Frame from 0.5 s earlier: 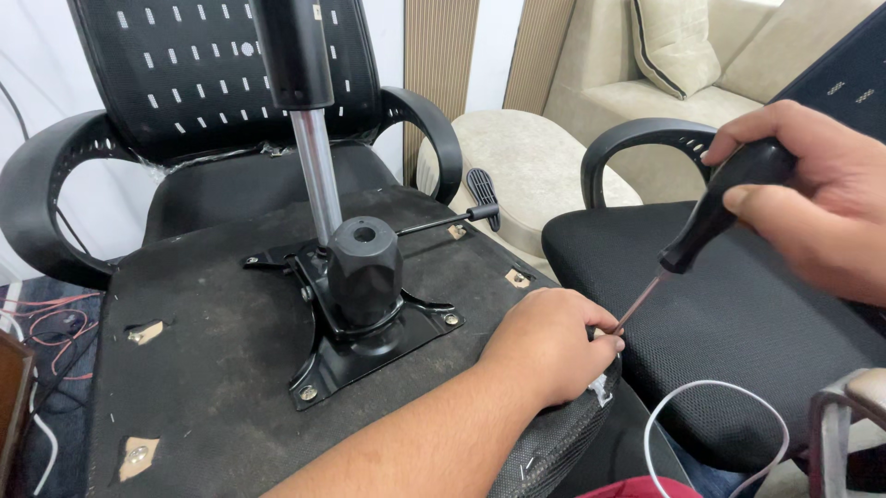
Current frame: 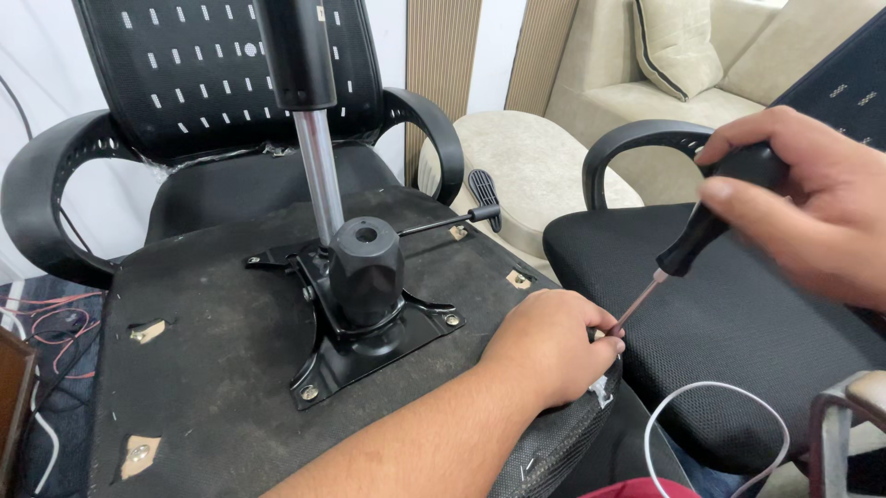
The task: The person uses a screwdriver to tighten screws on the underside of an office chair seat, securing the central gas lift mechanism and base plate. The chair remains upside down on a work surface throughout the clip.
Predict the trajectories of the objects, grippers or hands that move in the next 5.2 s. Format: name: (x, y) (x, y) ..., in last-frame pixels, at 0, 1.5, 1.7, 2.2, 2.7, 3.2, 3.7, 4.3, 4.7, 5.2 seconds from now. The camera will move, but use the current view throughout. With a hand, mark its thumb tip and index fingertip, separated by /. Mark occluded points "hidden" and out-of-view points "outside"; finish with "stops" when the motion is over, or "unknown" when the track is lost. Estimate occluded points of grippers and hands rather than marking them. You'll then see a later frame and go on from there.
left hand: (617, 346)/(616, 342) (621, 345)/(615, 335) (617, 347)/(614, 341) (621, 348)/(616, 340) (619, 348)/(613, 341) (621, 350)/(604, 339) (617, 349)/(605, 344) (614, 349)/(606, 347) (616, 354)/(605, 335) (615, 345)/(608, 303)
right hand: (720, 193)/(719, 166) (747, 193)/(712, 157) (723, 185)/(724, 177) (718, 199)/(713, 156) (727, 194)/(714, 154) (712, 203)/(710, 157) (732, 199)/(712, 164) (716, 194)/(725, 168) (720, 200)/(726, 172) (712, 225)/(702, 180)

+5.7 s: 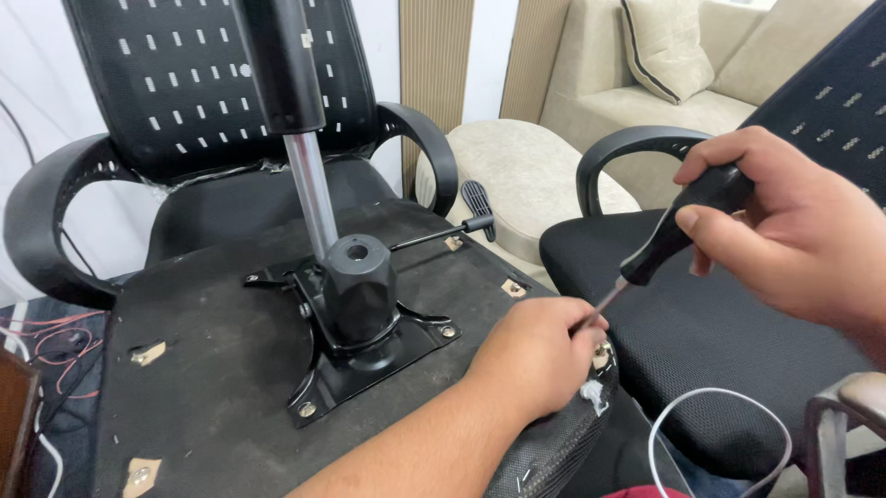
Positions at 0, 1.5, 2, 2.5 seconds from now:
black-handled screwdriver: (656, 250) (498, 239) (531, 197) (467, 239)
left hand: (602, 330)/(600, 328) (487, 283)/(468, 228) (511, 222)/(510, 187) unknown
right hand: (691, 220)/(693, 185) (507, 214)/(507, 211) (506, 211)/(501, 192) (483, 209)/(491, 199)

